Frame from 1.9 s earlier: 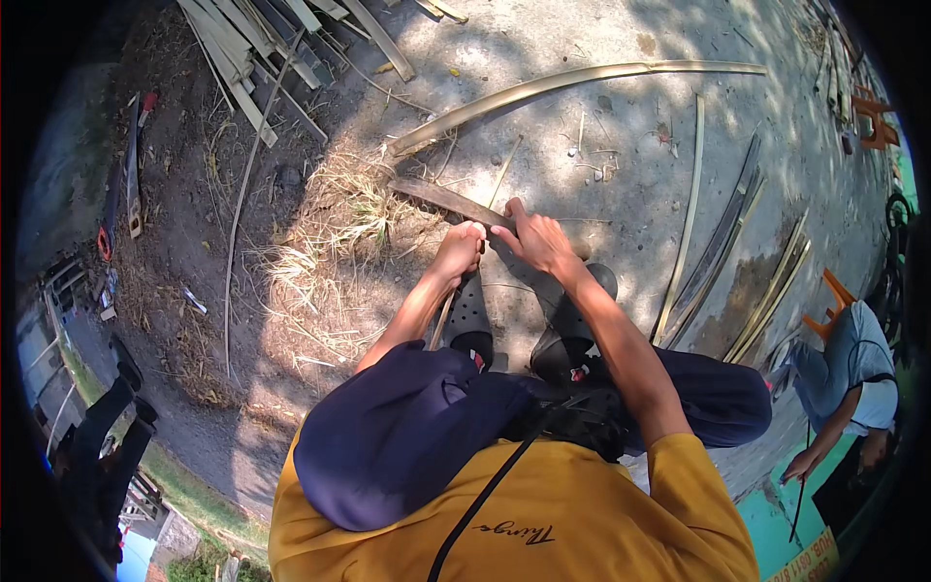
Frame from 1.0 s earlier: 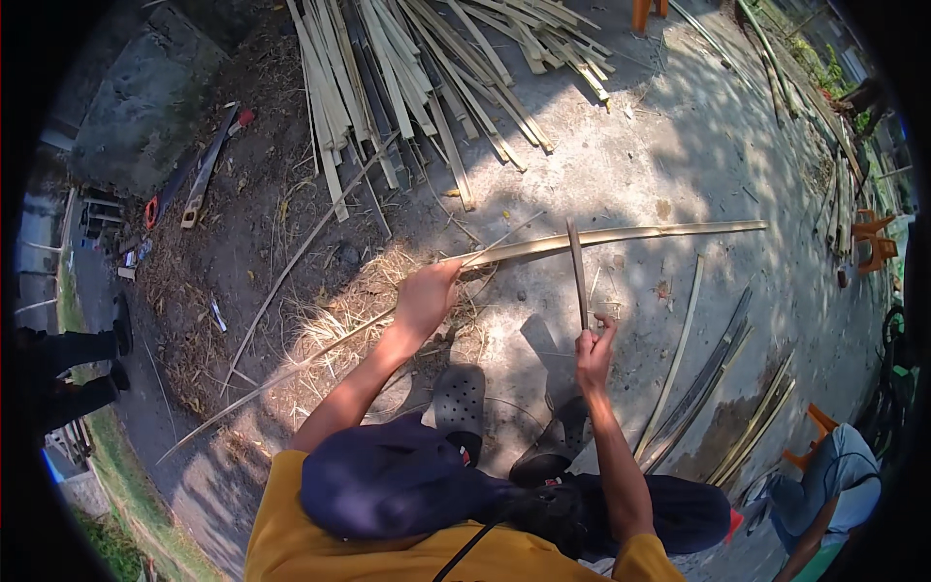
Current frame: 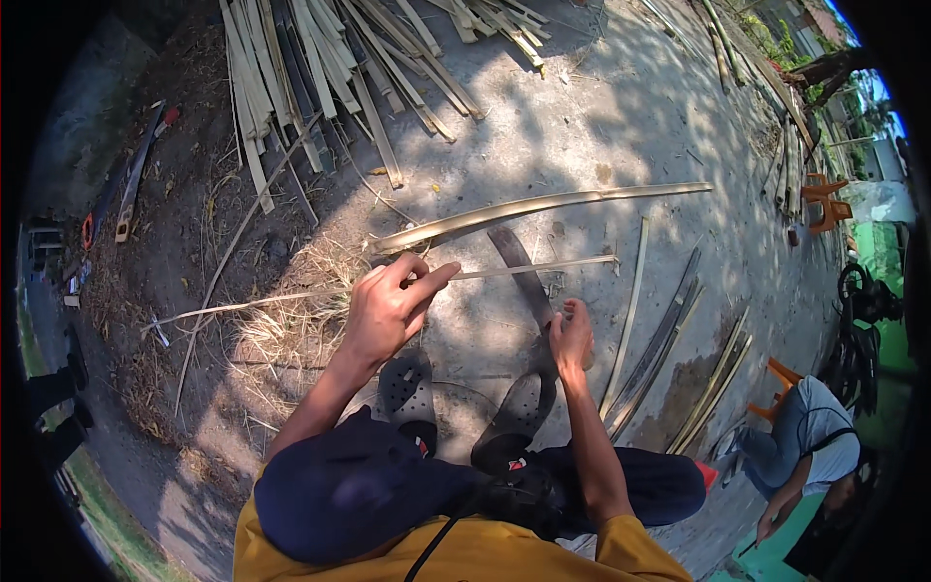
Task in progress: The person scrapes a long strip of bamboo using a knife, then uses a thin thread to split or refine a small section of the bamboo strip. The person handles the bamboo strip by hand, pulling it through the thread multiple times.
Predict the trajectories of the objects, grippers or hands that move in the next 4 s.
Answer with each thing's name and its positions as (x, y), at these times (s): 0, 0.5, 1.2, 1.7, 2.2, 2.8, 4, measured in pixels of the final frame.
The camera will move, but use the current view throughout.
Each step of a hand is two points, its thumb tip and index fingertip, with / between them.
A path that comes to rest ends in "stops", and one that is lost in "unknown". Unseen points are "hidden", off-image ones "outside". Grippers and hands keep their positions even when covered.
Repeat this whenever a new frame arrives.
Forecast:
large knife with wooden handle: (531, 288) (512, 284) stops
long thin bamboo strip: (371, 288) (373, 286) (353, 289) (360, 317) (339, 323) (343, 277) (360, 310)
left hand: (427, 289)/(454, 265) (429, 285)/(452, 261) (451, 289)/(449, 279) (443, 276)/(439, 272) (474, 301)/(462, 294) (463, 307)/(453, 274) (451, 294)/(444, 289)
right hand: (562, 309)/(569, 298) (589, 248)/(579, 246) (540, 265)/(538, 276) (526, 279)/(534, 277) (497, 290)/(503, 279) (537, 289)/(536, 285) (499, 285)/(508, 280)

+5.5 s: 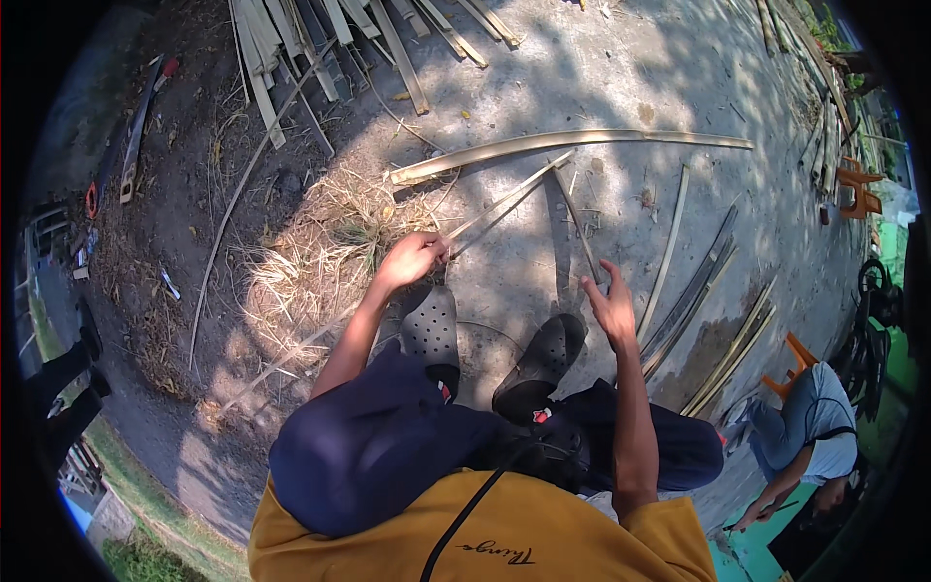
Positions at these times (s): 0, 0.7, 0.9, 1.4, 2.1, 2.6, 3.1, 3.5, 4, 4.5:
large knife with wooden handle: (585, 244) (574, 249) (540, 248) (535, 245) (545, 243) (529, 255) (532, 255) (534, 254) (537, 253) (598, 262)
long thin bamboo strip: (400, 269) (412, 243) (398, 234) (397, 230) (396, 227) (394, 221) (396, 218) (391, 217) (389, 216) (379, 223)
left hand: (447, 237)/(440, 254) (476, 214)/(469, 228) (460, 208)/(459, 212) (472, 203)/(442, 212) (474, 201)/(459, 205) (470, 209)/(454, 211) (492, 204)/(459, 202) (504, 204)/(470, 194) (513, 201)/(490, 196) (468, 200)/(428, 214)
right hand: (587, 278)/(603, 259) (568, 296)/(582, 266) (538, 289)/(555, 256) (533, 283)/(547, 251) (540, 286)/(554, 253) (528, 299)/(538, 265) (530, 298)/(541, 265) (530, 298)/(541, 264) (534, 297)/(546, 264) (582, 294)/(619, 278)

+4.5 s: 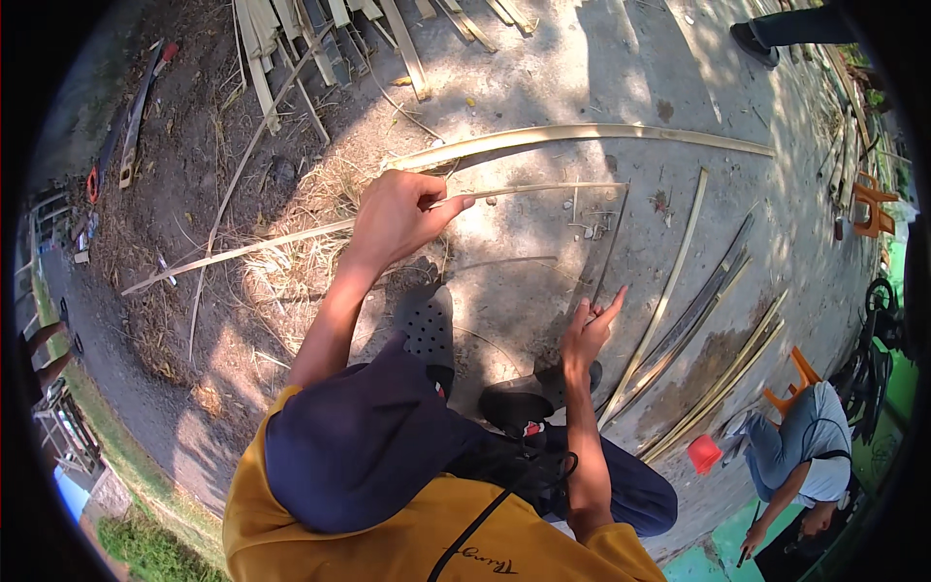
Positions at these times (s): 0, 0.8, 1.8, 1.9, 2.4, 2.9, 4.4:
large knife with wooden handle: (605, 269) (601, 258) (601, 258) (601, 258) (601, 258) (601, 258) (530, 248)
long thin bamboo strip: (371, 220) (389, 233) (411, 243) (411, 243) (415, 248) (392, 243) (390, 220)
left hand: (468, 198)/(424, 211) (495, 249)/(459, 245) (517, 271)/(515, 258) (513, 275)/(512, 261) (514, 276)/(496, 267) (498, 211)/(483, 221) (497, 204)/(480, 208)
right hand: (586, 300)/(625, 285) (630, 274)/(656, 247) (558, 277)/(561, 262) (557, 278)/(558, 266) (551, 276)/(549, 267) (570, 291)/(605, 272) (527, 295)/(538, 265)

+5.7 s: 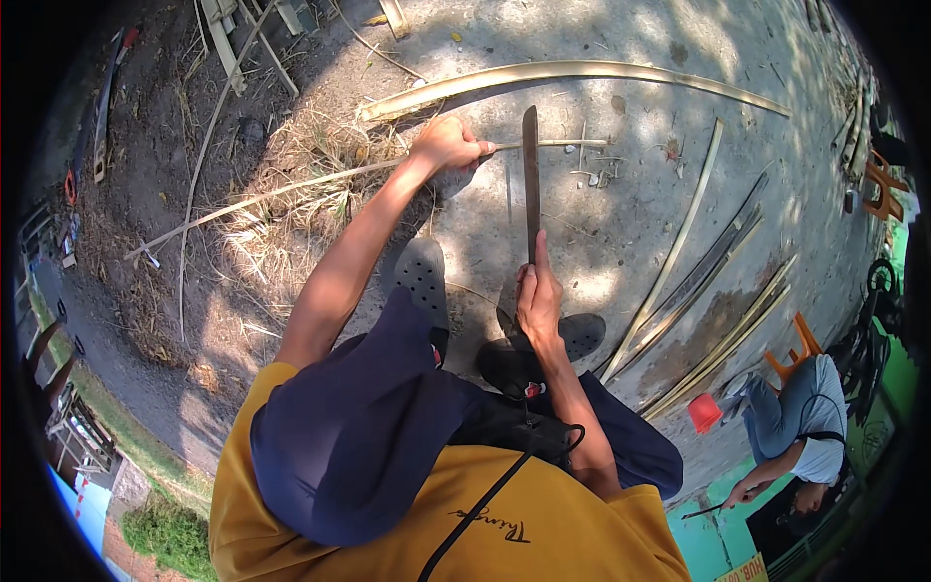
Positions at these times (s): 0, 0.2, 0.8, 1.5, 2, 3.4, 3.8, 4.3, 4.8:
large knife with wooden handle: (532, 211) (530, 210) (530, 220) (532, 229) (528, 233) (539, 259) (542, 265) (533, 261) (536, 269)
long thin bamboo strip: (378, 166) (378, 167) (380, 164) (377, 163) (378, 163) (378, 158) (376, 160) (368, 164) (364, 153)

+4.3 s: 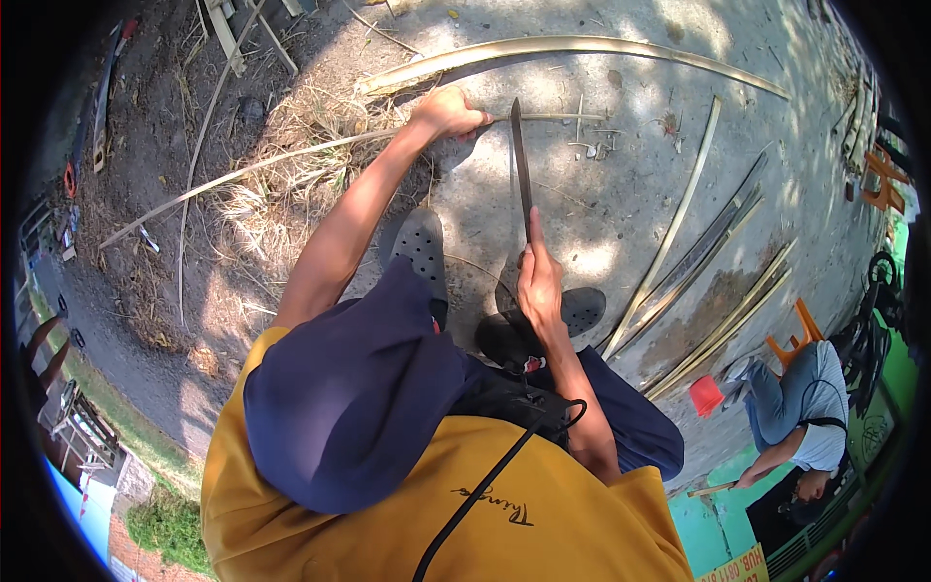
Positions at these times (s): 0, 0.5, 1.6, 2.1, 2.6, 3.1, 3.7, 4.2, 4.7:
long thin bamboo strip: (364, 137) (359, 126) (350, 117) (363, 125) (326, 103) (356, 90) (371, 102) (382, 106) (385, 102)
left hand: (491, 115)/(466, 129) (475, 115)/(463, 122) (482, 106)/(471, 97) (390, 167)/(381, 170) (290, 91)/(321, 100) (380, 40)/(413, 102) (387, 49)/(423, 110) (405, 52)/(435, 113) (404, 47)/(436, 109)
right hand: (528, 245)/(538, 203) (531, 246)/(540, 203) (525, 241)/(536, 201) (527, 237)/(536, 201) (529, 238)/(537, 200) (521, 238)/(531, 198) (513, 236)/(526, 200) stops

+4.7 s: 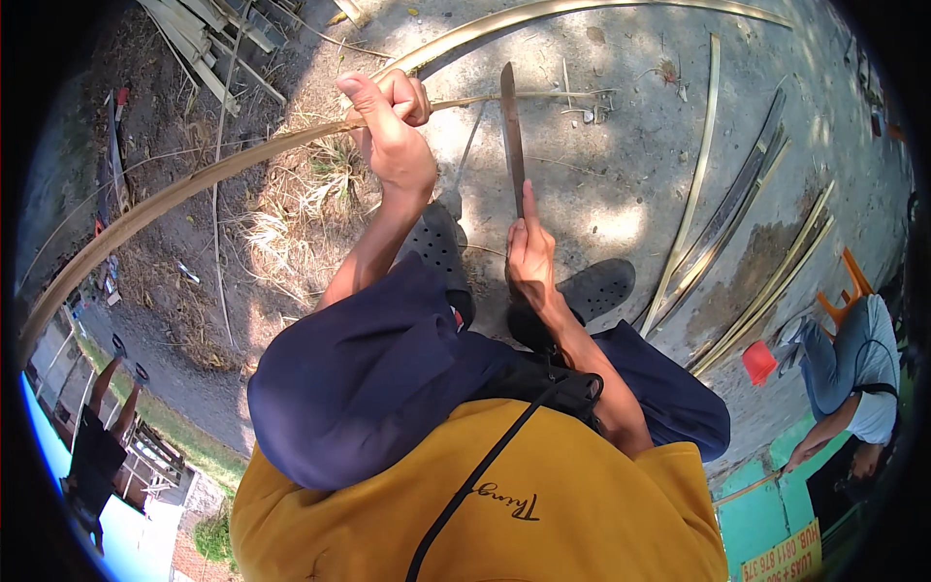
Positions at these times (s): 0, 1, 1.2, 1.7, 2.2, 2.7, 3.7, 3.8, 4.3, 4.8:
large knife with wooden handle: (518, 172) (512, 176) (516, 180) (587, 169) (610, 133) (576, 134) stops
long thin bamboo strip: (332, 128) (332, 123) (333, 126) (300, 122) (329, 133) (298, 168) (384, 186) (381, 187) (497, 126) (472, 143)
left hand: (333, 75)/(392, 118) (337, 70)/(394, 114) (333, 74)/(392, 116) (231, 113)/(293, 130) (184, 190)/(218, 208) (167, 199)/(209, 233) (493, 175)/(487, 181) (489, 165)/(476, 167) (485, 142)/(467, 155) (455, 167)/(433, 173)
right hand: (523, 221)/(532, 178) (527, 220)/(532, 179) (528, 226)/(532, 184) (573, 214)/(601, 182) (601, 168)/(645, 139) (554, 101)/(557, 77) (553, 156)/(557, 145) (552, 153)/(563, 141) (531, 128)/(536, 116) (523, 137)/(529, 103)

